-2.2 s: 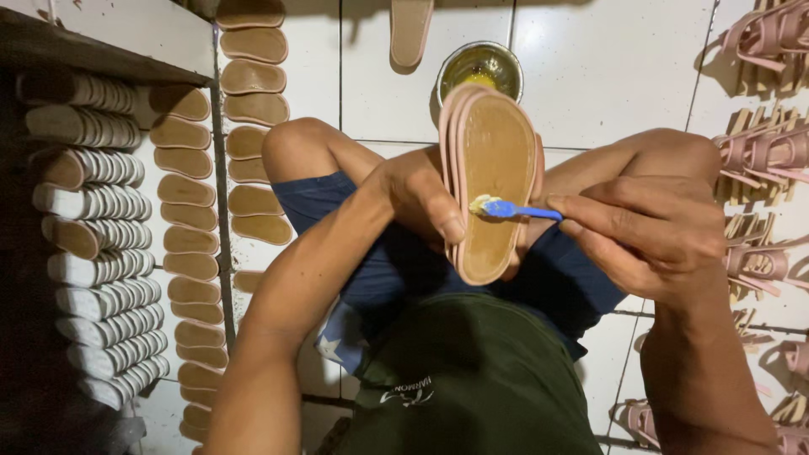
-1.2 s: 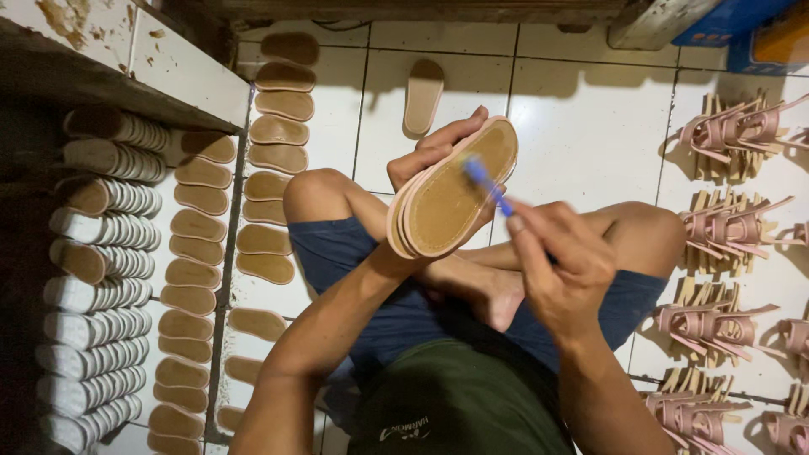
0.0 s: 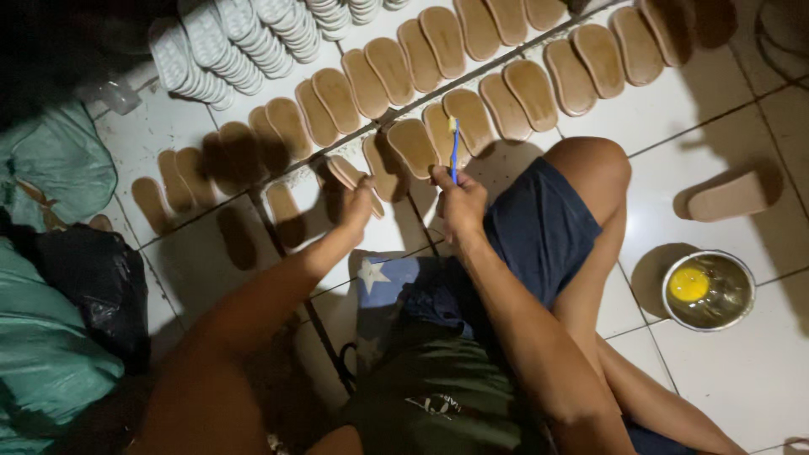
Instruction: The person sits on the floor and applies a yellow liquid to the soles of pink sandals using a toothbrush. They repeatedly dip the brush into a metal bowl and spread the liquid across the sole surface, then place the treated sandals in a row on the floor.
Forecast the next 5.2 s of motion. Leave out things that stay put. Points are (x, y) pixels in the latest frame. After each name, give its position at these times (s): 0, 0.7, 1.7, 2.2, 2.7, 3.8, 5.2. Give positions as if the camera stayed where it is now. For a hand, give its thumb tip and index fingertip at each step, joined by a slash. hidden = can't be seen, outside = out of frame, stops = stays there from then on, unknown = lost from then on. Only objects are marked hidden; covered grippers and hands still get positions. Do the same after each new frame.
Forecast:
blue toothbrush: (454, 152) (433, 164) (730, 303) outside outside outside outside
tan sole with pink rim: (412, 148) (405, 148) (421, 163) stops
tan sole with pink rim: (356, 185) (355, 182) (758, 326) (782, 286) outside outside outside
left hand: (372, 168)/(378, 169) (374, 175)/(374, 176) (741, 361)/(783, 332) (777, 322)/(792, 273) outside outside outside
right hand: (437, 166)/(433, 178) (421, 177)/(425, 191) (730, 325)/(735, 314) outside outside outside outside

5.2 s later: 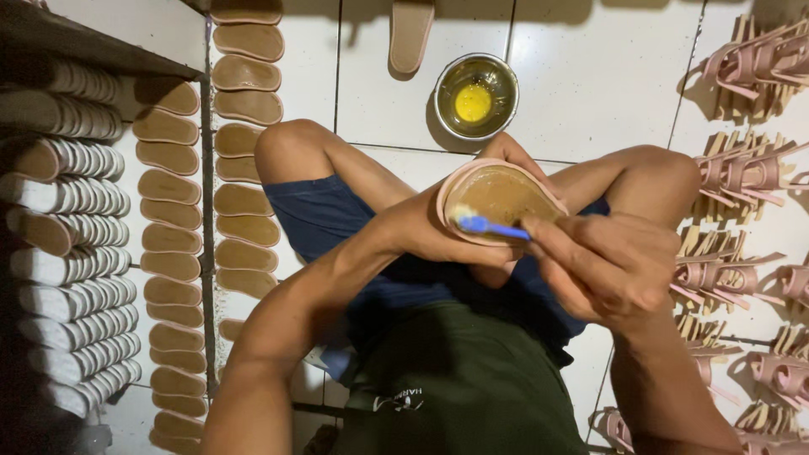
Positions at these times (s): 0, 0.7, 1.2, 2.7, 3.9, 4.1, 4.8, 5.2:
blue toothbrush: (493, 227) (503, 242) (517, 222) (495, 275) (232, 292) (237, 292) (254, 304) (404, 139)
tan sole with pink rim: (502, 205) (496, 232) (493, 265) (454, 207) (229, 311) (232, 309) (246, 305) (246, 305)
tan sole with pink rim: hidden hidden hidden hidden (251, 349) (249, 348) (216, 349) (304, 224)
left hand: (509, 263)/(534, 189) (480, 289)/(527, 232) (454, 321)/(524, 282) (493, 218)/(427, 166) (247, 340)/(256, 330) (248, 338)/(255, 327) (211, 341)/(210, 334) (299, 238)/(298, 202)
right hand: (551, 231)/(546, 209) (557, 243)/(551, 227) (562, 227)/(558, 205) (531, 281)/(524, 262) (242, 308)/(251, 314) (249, 308)/(257, 313) (269, 319)/(268, 305) (422, 159)/(413, 146)

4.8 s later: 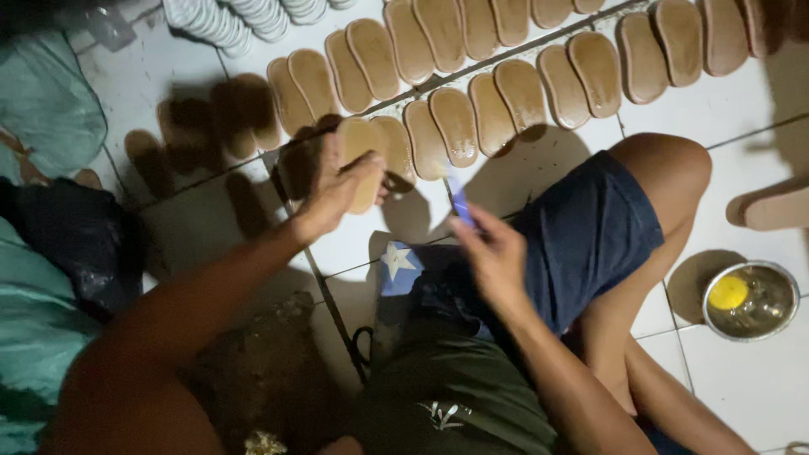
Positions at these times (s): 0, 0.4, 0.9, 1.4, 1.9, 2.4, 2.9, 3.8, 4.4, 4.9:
blue toothbrush: (458, 200) (784, 324) (762, 316) outside outside outside outside outside outside outside
tan sole with pink rim: (360, 164) (683, 282) outside outside outside outside outside outside outside outside
left hand: (373, 159)/(367, 145) (669, 286)/(701, 262) outside outside outside outside outside outside outside outside
right hand: (458, 228)/(458, 211) (776, 355)/(772, 332) (760, 333)/(761, 328) outside outside outside outside outside outside outside

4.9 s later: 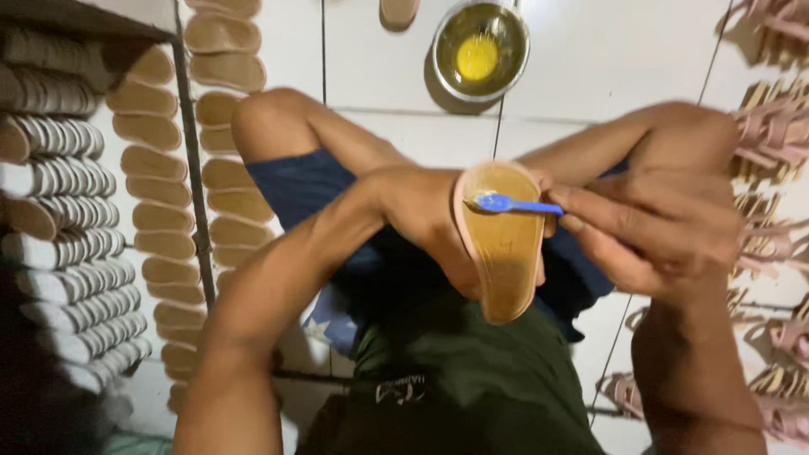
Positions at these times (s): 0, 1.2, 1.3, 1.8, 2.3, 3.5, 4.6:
blue toothbrush: (516, 205) (471, 222) (518, 254) (347, 164) (207, 328) (303, 87) (538, 105)
tan sole with pink rim: (503, 240) (440, 181) (401, 188) (126, 366) (181, 399) hidden hidden
left hand: (467, 299)/(535, 246) (487, 185)/(476, 107) (456, 189)/(428, 116) (213, 318)/(214, 306) (255, 353)/(253, 345) (209, 90)/(205, 88) outside
right hand: (573, 209)/(569, 185) (525, 234)/(521, 215) (542, 253)/(525, 235) (375, 182)/(365, 177) (217, 326)/(225, 325) (330, 116)/(319, 107) (527, 115)/(539, 101)

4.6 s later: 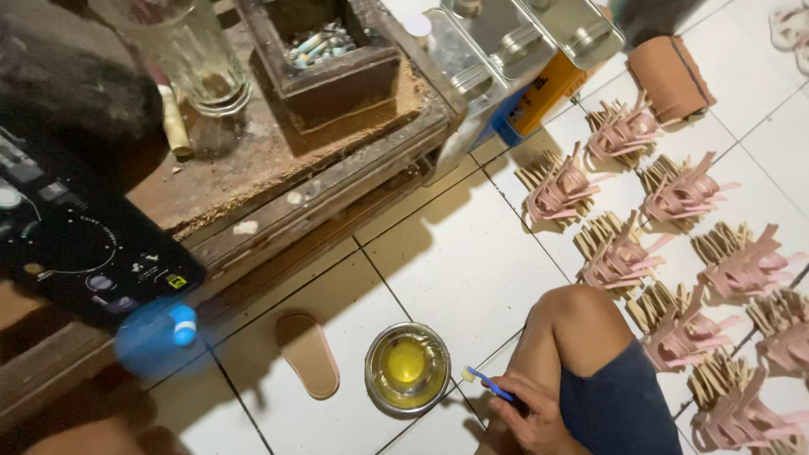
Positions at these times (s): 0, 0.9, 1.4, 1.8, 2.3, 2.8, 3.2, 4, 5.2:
blue toothbrush: (492, 387) (463, 370) (574, 348) (799, 241) outside outside (705, 234) (503, 372) (455, 431)
stack of pink-rimmed soles: (308, 355) (308, 355) (308, 355) (308, 355) (308, 355) (308, 355) (308, 355) (308, 355) outside
left hand: (120, 234)/(85, 240) (170, 406)/outside (617, 452)/(575, 409) (694, 389)/(689, 415) (715, 255)/(713, 265) (545, 411)/(549, 421) outside outside outside
right hand: (492, 401)/(491, 384) (461, 398)/(448, 397) (570, 380)/(555, 342) (804, 232)/(777, 233) outside outside (693, 249)/(667, 240) (491, 395)/(478, 386) (485, 451)/(461, 434)

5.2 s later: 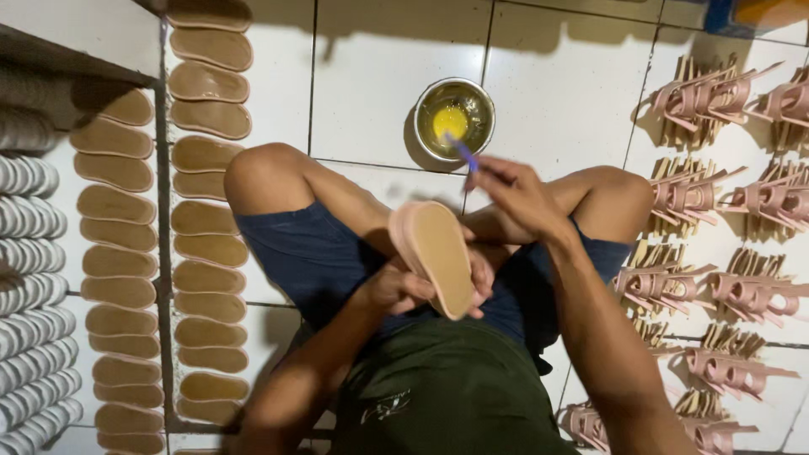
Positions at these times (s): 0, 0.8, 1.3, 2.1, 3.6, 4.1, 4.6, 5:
blue toothbrush: (464, 153) (636, 109) (513, 211) (543, 229) (547, 204) (476, 125) (505, 214) (516, 225)
stack of pink-rimmed soles: (434, 257) (333, 187) (469, 243) (481, 269) (427, 220) (347, 213) (458, 217) (461, 233)
left hand: (433, 293)/(470, 233) (344, 222)/(392, 164) (449, 284)/(503, 223) (464, 328)/(513, 268) (446, 280)/(461, 225) (404, 216)/(381, 156) (509, 246)/(492, 164) (489, 289)/(508, 247)
right hand: (475, 179)/(464, 163) (662, 140)/(661, 122) (555, 216)/(558, 193) (588, 240)/(586, 235) (574, 222)/(578, 207) (504, 142)/(504, 135) (542, 235)/(547, 213) (545, 242)/(547, 226)

